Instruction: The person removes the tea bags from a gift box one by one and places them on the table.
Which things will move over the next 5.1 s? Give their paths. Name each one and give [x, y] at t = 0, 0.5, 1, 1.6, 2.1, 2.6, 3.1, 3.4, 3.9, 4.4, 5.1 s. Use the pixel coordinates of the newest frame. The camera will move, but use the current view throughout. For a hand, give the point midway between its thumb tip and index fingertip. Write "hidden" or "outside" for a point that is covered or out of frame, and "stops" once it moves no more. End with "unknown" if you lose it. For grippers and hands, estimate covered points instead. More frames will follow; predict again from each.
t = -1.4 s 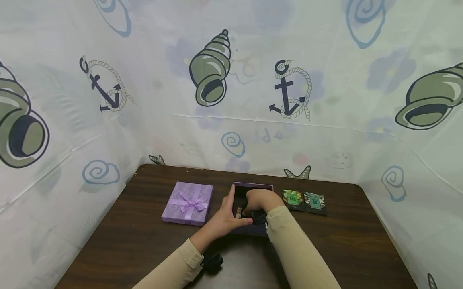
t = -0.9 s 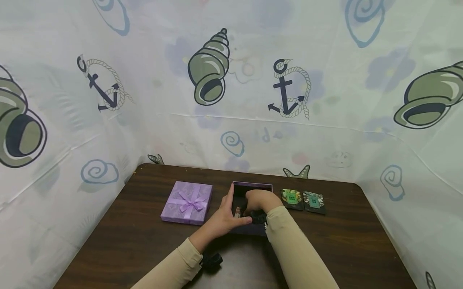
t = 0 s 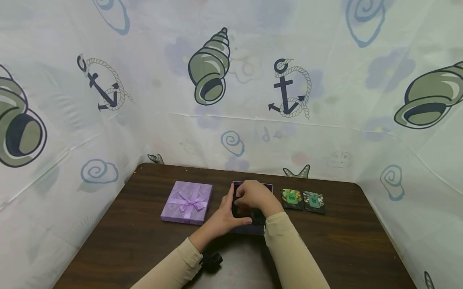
red and black tea bag: [238, 206] [239, 196] [243, 186] [260, 177] [302, 176] [327, 186] [344, 199] [344, 204] stops
right hand: [231, 203] [230, 187] [239, 171] [262, 171] [302, 179] [326, 186] [344, 199] [343, 203] [341, 204] [337, 205] [345, 204]

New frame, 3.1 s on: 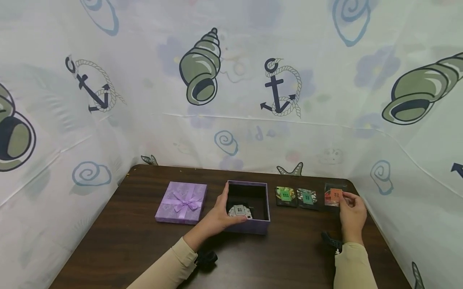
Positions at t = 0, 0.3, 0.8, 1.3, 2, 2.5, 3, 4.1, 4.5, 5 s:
right hand: [335, 195] [335, 199] [333, 200] [329, 201] [336, 200] [342, 198] [326, 193] [254, 193] [236, 188] [235, 190]

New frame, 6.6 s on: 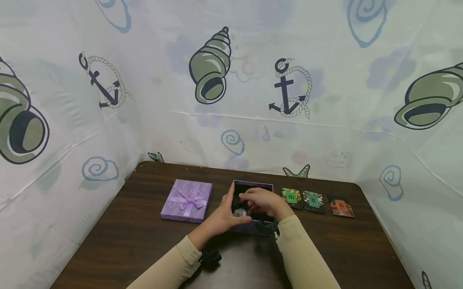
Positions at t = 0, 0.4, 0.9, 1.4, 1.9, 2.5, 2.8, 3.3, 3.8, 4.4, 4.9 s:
white and black tea bag: [242, 212] [241, 211] [245, 206] [251, 196] [263, 195] [301, 215] [300, 222] [297, 229] [295, 228] [296, 228] [290, 232]
right hand: [234, 198] [233, 207] [237, 201] [245, 189] [264, 191] [301, 207] [296, 214] [289, 220] [288, 222] [291, 219] [293, 210]

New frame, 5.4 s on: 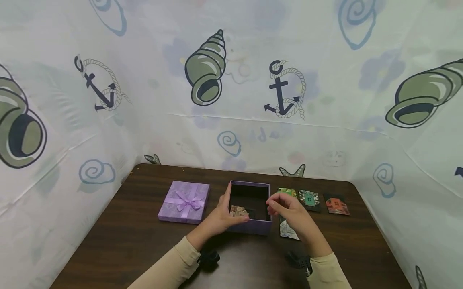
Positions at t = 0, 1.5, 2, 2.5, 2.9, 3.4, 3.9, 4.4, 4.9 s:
beige and black tea bag: [241, 212] [241, 212] [241, 212] [239, 212] [238, 212] [240, 206] [241, 203] [241, 202] [253, 194]
right hand: [262, 202] [234, 203] [235, 208] [236, 210] [236, 212] [236, 202] [235, 191] [238, 193] [252, 197]

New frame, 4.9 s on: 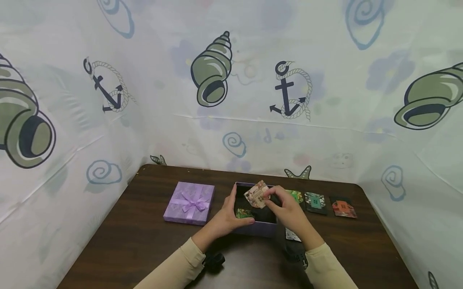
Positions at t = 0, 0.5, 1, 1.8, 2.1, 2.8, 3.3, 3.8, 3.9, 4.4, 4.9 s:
beige and black tea bag: [258, 195] [272, 199] [286, 205] [303, 220] [313, 223] [326, 231] [323, 231] stops
right hand: [257, 198] [268, 197] [283, 203] [303, 215] [312, 217] [321, 225] [317, 229] [316, 228] [316, 228] [323, 224] [321, 214]

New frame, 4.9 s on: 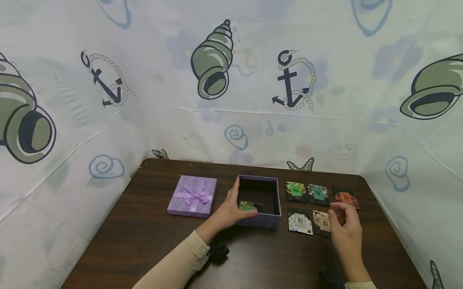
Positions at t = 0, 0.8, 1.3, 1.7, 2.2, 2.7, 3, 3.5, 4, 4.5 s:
right hand: [324, 206] [258, 201] [246, 201] [244, 202] [246, 203] [244, 205] [244, 205] [242, 202] [242, 194] [244, 190]

